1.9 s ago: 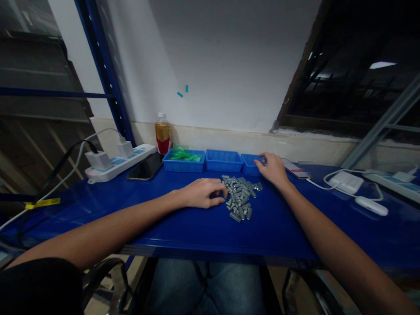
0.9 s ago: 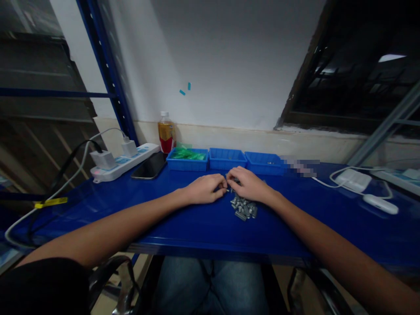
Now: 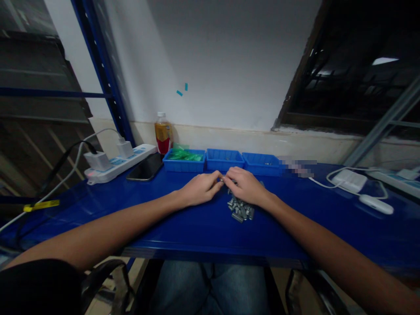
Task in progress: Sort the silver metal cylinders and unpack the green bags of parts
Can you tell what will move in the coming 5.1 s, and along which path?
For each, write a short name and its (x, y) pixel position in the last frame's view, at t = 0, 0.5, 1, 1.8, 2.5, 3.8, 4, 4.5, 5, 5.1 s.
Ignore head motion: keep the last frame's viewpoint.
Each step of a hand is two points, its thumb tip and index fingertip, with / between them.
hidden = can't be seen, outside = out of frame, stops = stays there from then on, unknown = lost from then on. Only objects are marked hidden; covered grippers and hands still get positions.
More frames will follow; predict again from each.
small silver metal cylinder: hidden hidden hidden (220, 185) (219, 183) (221, 177) (223, 176) (223, 174) hidden hidden
left hand: (223, 184)/(221, 184) (221, 179)/(217, 186) (217, 188)/(220, 185) (217, 188)/(218, 187) (217, 188)/(217, 187) (223, 184)/(222, 182) (223, 180)/(221, 181) (221, 176)/(219, 185) (223, 190)/(225, 185) (222, 189)/(224, 184)
right hand: (223, 179)/(229, 186) (224, 179)/(221, 179) (255, 159)/(257, 157) (224, 191)/(223, 188) (224, 187)/(223, 189) (226, 179)/(221, 177) (228, 177)/(220, 174) (227, 172)/(228, 176) (251, 156)/(254, 159) (243, 160)/(247, 162)

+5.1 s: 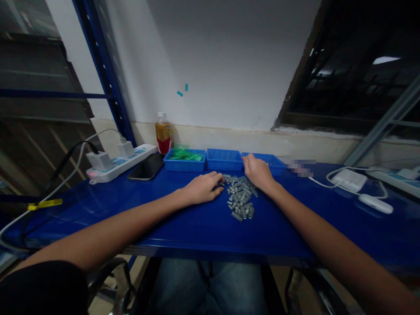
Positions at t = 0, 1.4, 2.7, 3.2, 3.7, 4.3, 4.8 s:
small silver metal cylinder: hidden hidden (226, 178) (221, 174) (220, 174) (221, 178) (217, 177)
left hand: (222, 189)/(225, 184) (221, 182)/(222, 182) (225, 192)/(227, 189) (222, 178)/(221, 171) (221, 178)/(219, 176) (223, 181)/(219, 181) (222, 178)/(219, 179)
right hand: (244, 160)/(247, 162) (224, 179)/(225, 180) (232, 179)/(229, 181) (223, 173)/(226, 179) (224, 171)/(224, 176) (224, 175)/(226, 179) (225, 175)/(222, 174)

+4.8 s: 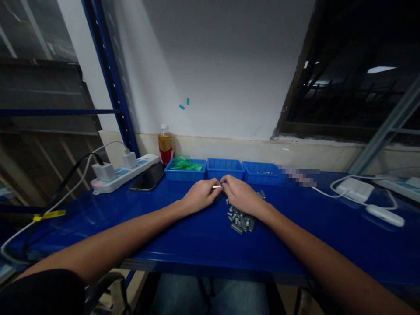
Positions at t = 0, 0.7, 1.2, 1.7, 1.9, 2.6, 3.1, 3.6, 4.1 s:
small silver metal cylinder: (217, 186) (222, 182) (222, 183) (225, 167) hidden hidden hidden hidden hidden
small silver metal cylinder: hidden hidden hidden (222, 196) (220, 191) (220, 188) (224, 182) hidden hidden
small silver metal cylinder: hidden hidden hidden hidden hidden hidden hidden (222, 202) (219, 186)
left hand: (221, 187)/(219, 189) (223, 189)/(221, 187) (219, 181)/(218, 192) (221, 196)/(222, 195) (219, 191)/(219, 193) (221, 192)/(220, 193) (221, 193)/(223, 192) (222, 202)/(221, 200) (220, 185)/(217, 192)
right hand: (225, 185)/(222, 184) (225, 181)/(226, 188) (224, 182)/(223, 182) (233, 178)/(232, 172) (223, 192)/(222, 186) (223, 187)/(226, 192) (226, 181)/(229, 182) (226, 185)/(227, 181) (222, 191)/(222, 190)

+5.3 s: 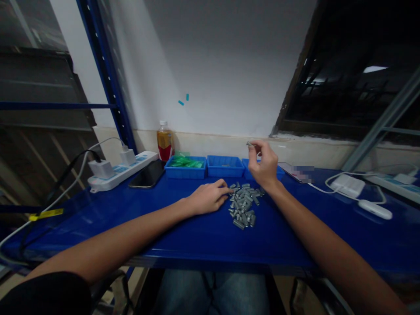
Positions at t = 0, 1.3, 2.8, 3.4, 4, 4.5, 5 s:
small silver metal cylinder: hidden hidden (223, 197) (224, 190) (226, 180) (223, 180) hidden
left hand: (227, 197)/(234, 191) (222, 189)/(223, 184) (226, 201)/(222, 198) (225, 192)/(222, 194) (224, 186)/(223, 181) (222, 182)/(221, 187) (218, 193)/(222, 192)
right hand: (248, 151)/(246, 148) (226, 180)/(226, 184) (236, 175)/(235, 167) (227, 189)/(224, 183) (228, 180)/(230, 187) (225, 185)/(222, 183) (251, 170)/(252, 167)

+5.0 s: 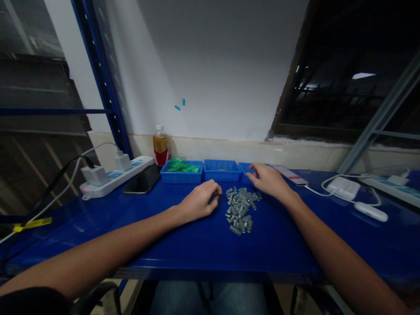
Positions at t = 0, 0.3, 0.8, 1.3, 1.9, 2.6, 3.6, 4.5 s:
small silver metal cylinder: hidden hidden (227, 192) (220, 186) (219, 185) hidden hidden hidden
left hand: (215, 198)/(219, 196) (208, 195)/(218, 190) (210, 208)/(221, 207) (221, 198)/(219, 192) (218, 185)/(217, 190) (223, 201)/(226, 196) (219, 187)/(220, 185) (220, 180)/(216, 188)
right hand: (248, 173)/(248, 170) (235, 193)/(229, 192) (233, 195)/(230, 197) (223, 189)/(221, 189) (223, 189)/(219, 187) (239, 176)/(238, 178) (224, 188)/(224, 190) (219, 190)/(220, 185)

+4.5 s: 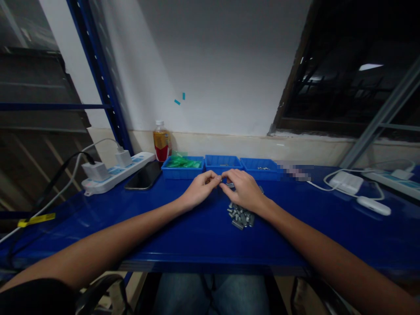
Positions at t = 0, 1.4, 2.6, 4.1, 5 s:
small silver metal cylinder: (222, 178) (233, 171) hidden hidden hidden
small silver metal cylinder: hidden hidden (232, 217) (223, 186) hidden
left hand: (221, 176)/(217, 184) (224, 187)/(224, 192) (231, 219)/(231, 215) (225, 188)/(222, 192) (225, 204)/(222, 202)
right hand: (220, 186)/(221, 181) (236, 171)/(237, 167) (255, 164)/(258, 160) (228, 187)/(222, 183) (252, 167)/(251, 170)

